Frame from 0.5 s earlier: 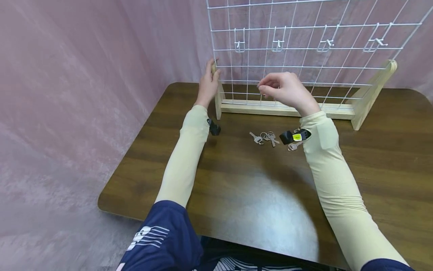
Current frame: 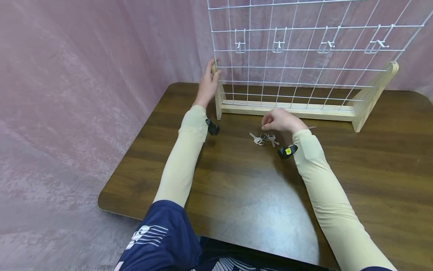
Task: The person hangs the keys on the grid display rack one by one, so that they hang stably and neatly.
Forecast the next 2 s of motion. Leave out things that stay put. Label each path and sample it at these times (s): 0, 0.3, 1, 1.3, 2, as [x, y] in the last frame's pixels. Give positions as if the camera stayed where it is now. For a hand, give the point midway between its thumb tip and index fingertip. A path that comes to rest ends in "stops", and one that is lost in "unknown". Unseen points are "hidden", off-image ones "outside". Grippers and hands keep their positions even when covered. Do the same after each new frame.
silver key with ring: [269, 139] [268, 139] [270, 136] [264, 127] [271, 109]
right hand: [260, 127] [262, 134] [264, 130] [267, 120] [271, 100]

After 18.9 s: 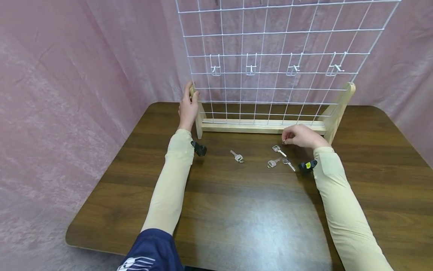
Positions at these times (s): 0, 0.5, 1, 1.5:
silver key with ring: [286, 142] [294, 130] [299, 121] [305, 114]
right hand: [282, 142] [290, 126] [298, 112] [306, 105]

